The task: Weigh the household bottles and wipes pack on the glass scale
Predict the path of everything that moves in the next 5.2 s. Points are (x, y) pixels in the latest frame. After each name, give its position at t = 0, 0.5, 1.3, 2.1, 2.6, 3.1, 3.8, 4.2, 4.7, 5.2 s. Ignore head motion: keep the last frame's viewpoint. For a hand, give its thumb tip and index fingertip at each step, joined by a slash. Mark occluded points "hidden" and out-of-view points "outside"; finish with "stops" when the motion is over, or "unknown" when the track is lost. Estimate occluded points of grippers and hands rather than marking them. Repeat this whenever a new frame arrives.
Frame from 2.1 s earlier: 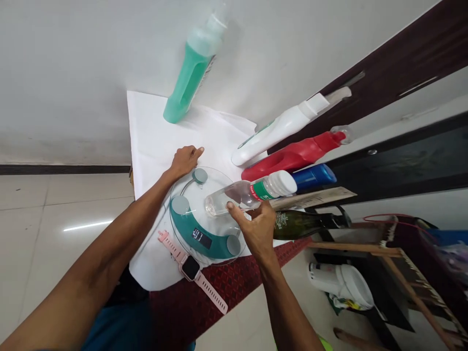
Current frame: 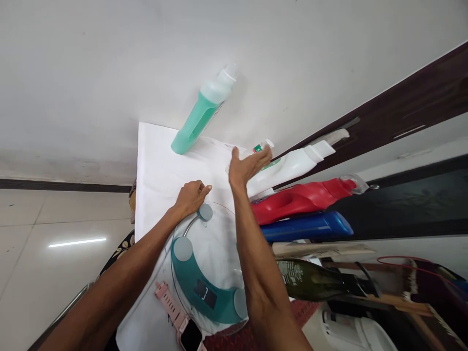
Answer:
green detergent jug: (203, 112) (201, 113) (301, 185) (313, 255) (312, 252) (306, 215) (262, 170) (266, 171) stops
left hand: (209, 186)/(203, 196) (202, 192)/(200, 197) (199, 189)/(205, 193) (201, 188)/(203, 194) stops
right hand: (233, 147)/(257, 141) (197, 101)/(191, 117) (357, 196)/(318, 228) (371, 345)/(316, 298) outside/(318, 304) (383, 244)/(342, 261) (309, 168)/(285, 185) (320, 183)/(285, 189) (341, 300)/(423, 343) (364, 283)/(347, 277)

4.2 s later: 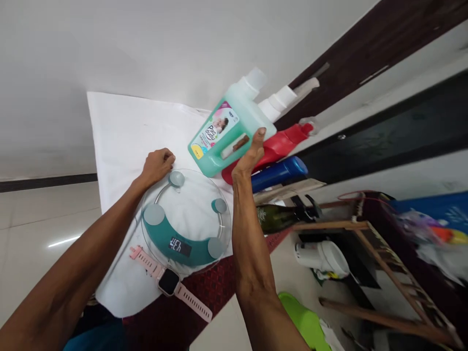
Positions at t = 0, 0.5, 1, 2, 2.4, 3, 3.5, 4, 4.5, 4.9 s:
dark olive pump bottle: (282, 216) (282, 216) (271, 224) (221, 198) (218, 190) (202, 160) (158, 78) (161, 74) (220, 93) (220, 93)
left hand: (172, 159)/(174, 163) (171, 160)/(174, 162) (171, 160)/(173, 163) (171, 161)/(174, 164) (182, 151)/(176, 154) (219, 189)/(202, 161) (171, 103)/(153, 77) (174, 102)/(146, 75) (246, 154)/(241, 146) (249, 140)/(237, 151)
right hand: (271, 129)/(245, 143) (286, 226)/(341, 241) (305, 209)/(295, 209) (250, 199)/(240, 178) (257, 220)/(239, 220) (252, 219)/(236, 220) (251, 216)/(235, 219) stops

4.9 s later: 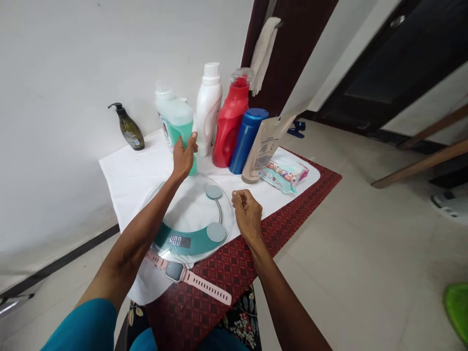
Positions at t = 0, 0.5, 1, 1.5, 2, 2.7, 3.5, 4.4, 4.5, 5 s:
green detergent jug: (178, 130) (165, 111) (172, 161) (176, 168) (176, 169) (92, 136) (109, 126) stops
left hand: (194, 131)/(193, 144) (156, 97)/(159, 129) (154, 169)/(150, 196) (134, 209)/(157, 207) (149, 204)/(159, 203) (80, 127)/(83, 158) (77, 121)/(96, 134) unknown

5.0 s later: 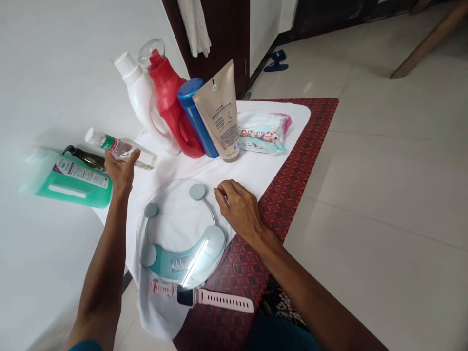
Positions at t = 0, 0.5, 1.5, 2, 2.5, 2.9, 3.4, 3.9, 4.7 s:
small clear bottle with green label: (123, 151) (138, 225) (136, 224) (85, 183) (95, 173) (92, 169) stops
white detergent bottle: (146, 104) (146, 104) (146, 104) (146, 104) (146, 104) (146, 104) (142, 100) (127, 137) (116, 216)
left hand: (139, 151)/(125, 148) (169, 212)/(151, 195) (171, 212)/(155, 205) (109, 178)/(96, 184) (117, 165)/(104, 175) (153, 137)/(132, 132) (156, 113)/(154, 126) (113, 136)/(115, 152) (103, 236)/(104, 257)

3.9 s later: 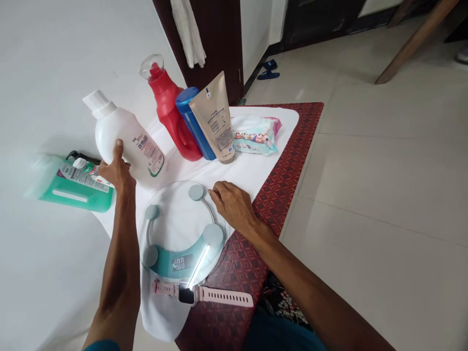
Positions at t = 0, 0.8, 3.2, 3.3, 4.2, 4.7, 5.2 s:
white detergent bottle: (128, 141) (121, 210) (106, 140) stops
red detergent bottle: (173, 112) (173, 112) (173, 112) (173, 112) (125, 137) (121, 212) (131, 211)
left hand: (115, 140)/(117, 156) (108, 230)/(108, 253) (126, 134)/(104, 139) (159, 130)/(143, 126) (118, 139)/(121, 167) (107, 236)/(110, 260) (99, 254)/(117, 252)
right hand: (211, 191)/(212, 195) (210, 187)/(212, 194) (199, 165)/(200, 177) (200, 165)/(199, 176) (198, 163)/(198, 173) (200, 161)/(199, 177) (201, 162)/(201, 177)

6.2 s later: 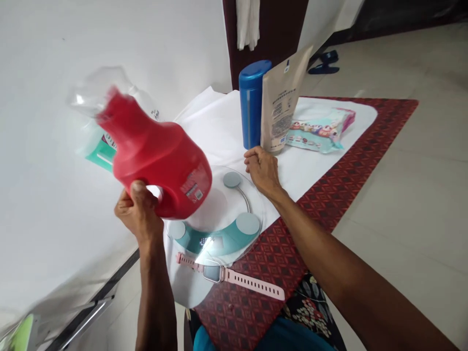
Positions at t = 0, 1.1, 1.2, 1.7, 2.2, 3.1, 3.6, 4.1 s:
red detergent bottle: (157, 161) (133, 147) stops
blue plastic bottle: (252, 105) (252, 105) (252, 105) (254, 100) (235, 109) (186, 191) (186, 193) (156, 170)
left hand: (136, 173)/(143, 194) (150, 129)/(150, 139) (164, 126)/(156, 130) (274, 87)/(250, 76) (244, 95)/(225, 99) (187, 205)/(163, 190) (168, 222)/(151, 192) (162, 172)/(140, 167)

